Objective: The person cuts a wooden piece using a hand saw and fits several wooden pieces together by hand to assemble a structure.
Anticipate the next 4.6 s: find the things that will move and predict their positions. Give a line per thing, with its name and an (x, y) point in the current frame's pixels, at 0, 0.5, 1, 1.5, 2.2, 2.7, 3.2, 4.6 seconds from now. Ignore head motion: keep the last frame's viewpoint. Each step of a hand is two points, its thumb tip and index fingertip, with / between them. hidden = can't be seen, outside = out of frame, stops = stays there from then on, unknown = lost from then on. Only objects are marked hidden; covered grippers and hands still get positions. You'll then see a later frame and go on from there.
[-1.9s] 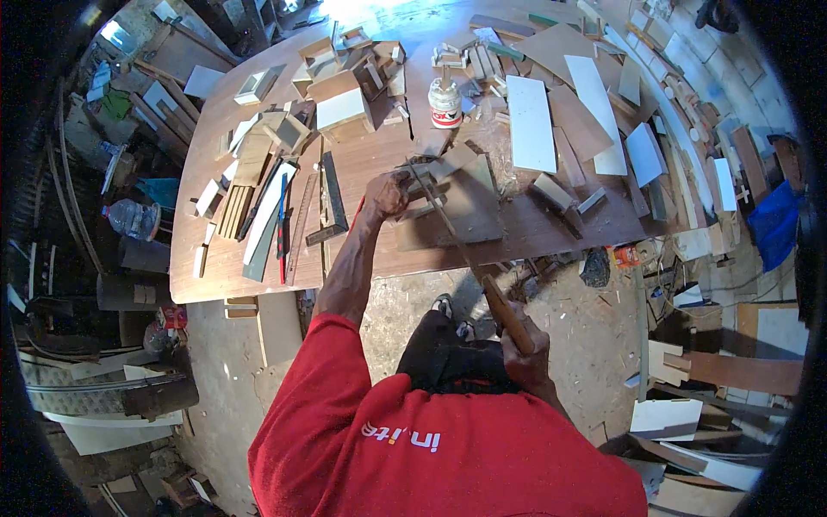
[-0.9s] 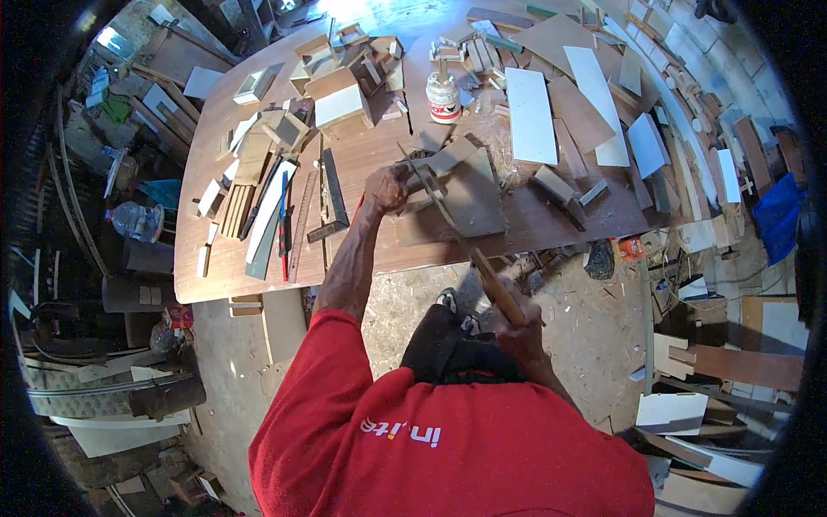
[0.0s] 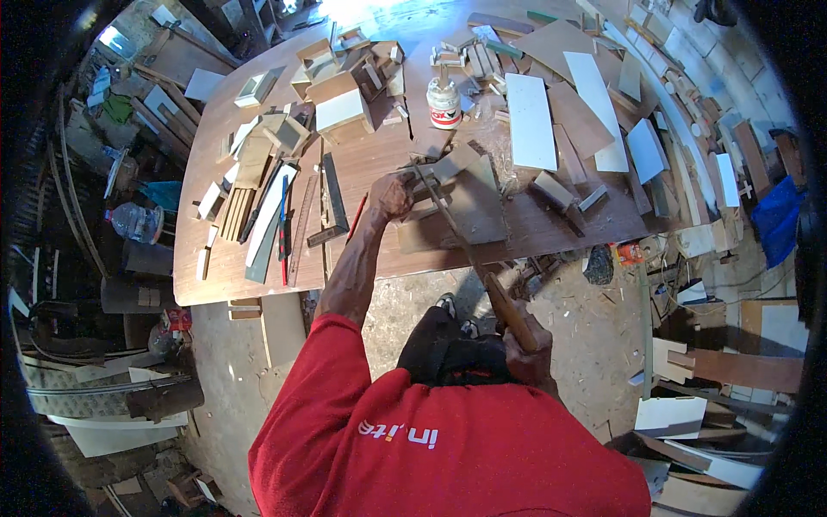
hand saw with wooden handle: (481, 271) (476, 255) (468, 238) (485, 267) (477, 244) (484, 267) (487, 271) (469, 234)
right hand: (507, 322)/(509, 296) (505, 311)/(505, 285) (505, 307)/(502, 282) (508, 320)/(513, 293) (506, 309)/(507, 284) (511, 327)/(515, 302) (515, 323)/(518, 295) (496, 302)/(504, 272)

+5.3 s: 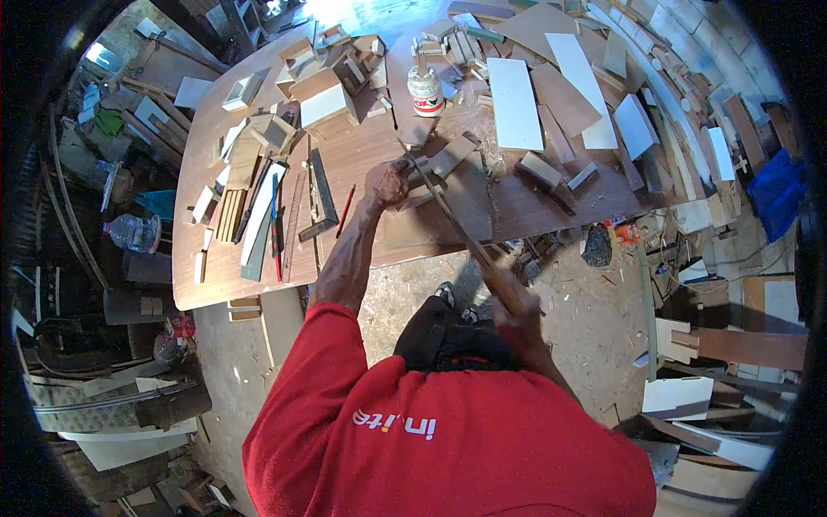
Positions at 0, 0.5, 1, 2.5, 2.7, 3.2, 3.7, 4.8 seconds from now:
hand saw with wooden handle: (468, 242) (452, 234) (476, 261) (462, 239) (459, 233) (461, 230) (455, 225) (470, 239)
right hand: (496, 301)/(499, 275) (489, 295)/(492, 272) (500, 320)/(505, 290) (503, 304)/(501, 276) (501, 305)/(502, 273) (501, 296)/(499, 269) stops

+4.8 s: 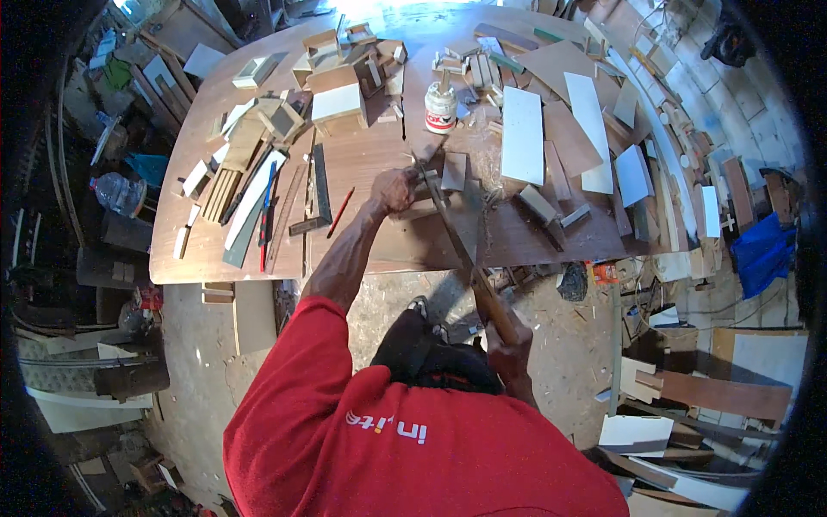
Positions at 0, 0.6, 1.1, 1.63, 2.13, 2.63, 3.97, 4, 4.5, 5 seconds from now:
hand saw with wooden handle: (467, 262) (466, 259) (473, 265) (478, 266) (517, 268) (546, 261) (550, 248) (544, 236) (503, 183) (472, 171)
small wooden frame with legs: (423, 193) (419, 194) (421, 195) (421, 195) (419, 195) (419, 195) (421, 194) (421, 193) (413, 194) (397, 181)
left hand: (408, 196)/(413, 180) (410, 194)/(411, 182) (408, 194)/(414, 176) (410, 196)/(415, 182) (407, 195)/(414, 179) (404, 194)/(411, 176) (416, 177)/(412, 159) (414, 174)/(410, 157) (399, 201)/(379, 181) (385, 199)/(384, 187)
right hand: (490, 323)/(492, 301) (488, 316)/(494, 287) (491, 325)/(493, 301) (493, 333)/(498, 313) (488, 349)/(494, 319) (479, 337)/(487, 308) (506, 301)/(515, 284) (506, 292)/(514, 280) (489, 246)/(506, 216) (469, 243)/(489, 214)

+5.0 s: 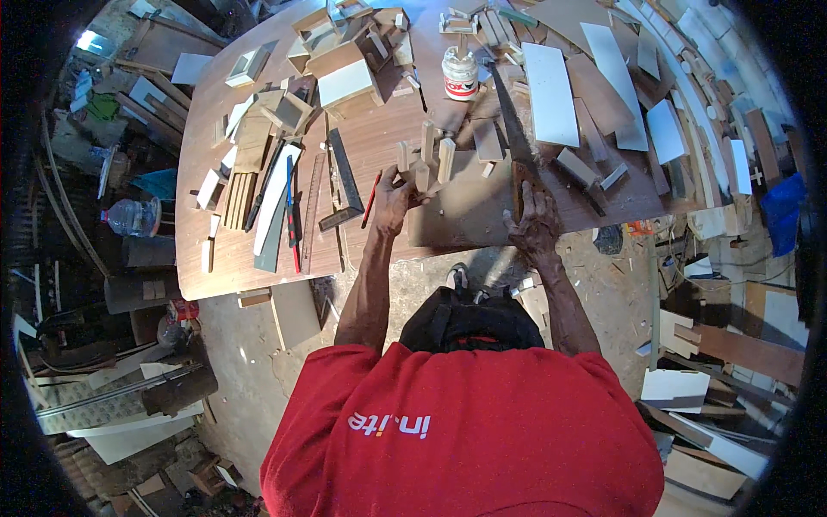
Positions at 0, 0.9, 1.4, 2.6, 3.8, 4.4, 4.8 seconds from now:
hand saw with wooden handle: (519, 153) (483, 131) stops
small wooden frame with legs: (425, 158) (449, 171) (437, 186) (461, 159) (428, 161) (422, 168) (433, 171)
left hand: (416, 179)/(412, 165) (430, 190)/(423, 178) (423, 197)/(418, 188) (447, 199)/(414, 164) (440, 206)/(373, 165) (411, 202)/(380, 178) (412, 203)/(391, 189)
right hand: (509, 214)/(527, 182) (464, 204)/(477, 176) (443, 218)/(469, 173) (469, 205)/(471, 169) (467, 171)/(466, 147) (500, 173)/(490, 158) (493, 169)/(495, 159)

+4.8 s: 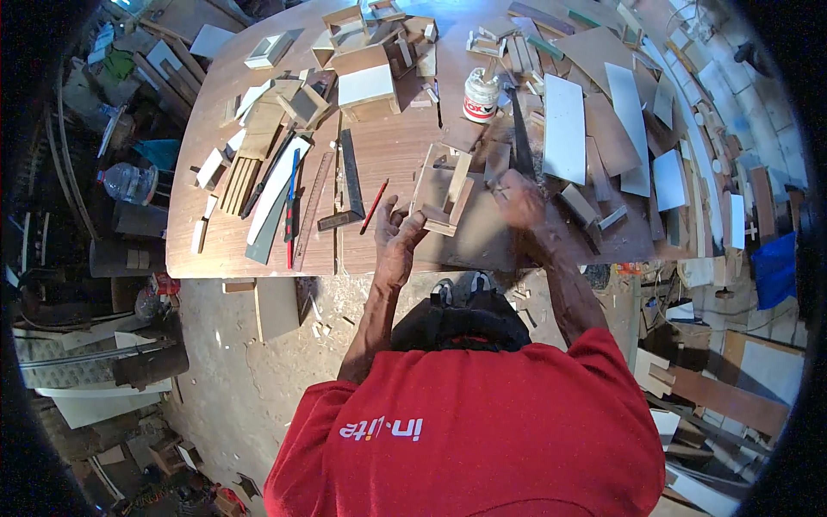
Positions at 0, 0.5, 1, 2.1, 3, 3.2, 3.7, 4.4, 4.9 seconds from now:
small wooden frame with legs: (443, 189) (464, 195) (463, 199) (447, 183) (436, 190) (437, 189) (431, 192) (435, 189) (440, 193)
small wooden offcut: (496, 190) (471, 168) (471, 175) (485, 196) (480, 198) stops
left hand: (418, 217)/(398, 198) (443, 217)/(418, 198) stops
right hand: (500, 194)/(504, 184) (477, 180)/(483, 166) (481, 183)/(478, 168) (484, 206)/(484, 185) (469, 199)/(471, 186) (477, 189)/(477, 185) (447, 186)/(450, 198) (572, 187)/(585, 178) (552, 157)/(600, 136)

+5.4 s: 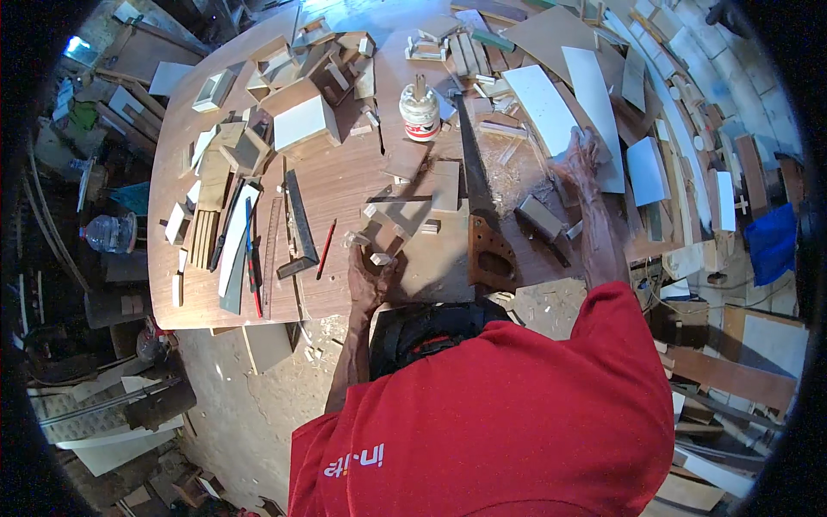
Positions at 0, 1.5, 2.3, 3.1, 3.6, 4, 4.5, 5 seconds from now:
left hand: (396, 260)/(370, 236) (401, 258)/(373, 232) (400, 255)/(371, 227) (402, 255)/(368, 228) (404, 256)/(368, 227) (401, 255)/(365, 228) (402, 261)/(344, 232) (396, 257)/(336, 230)
right hand: (550, 160)/(573, 126) (507, 128)/(513, 113) (403, 232)/(411, 222) (405, 228)/(413, 222) (395, 208)/(397, 202) (389, 214)/(392, 210) (389, 214)/(394, 210) (393, 202)/(392, 201)

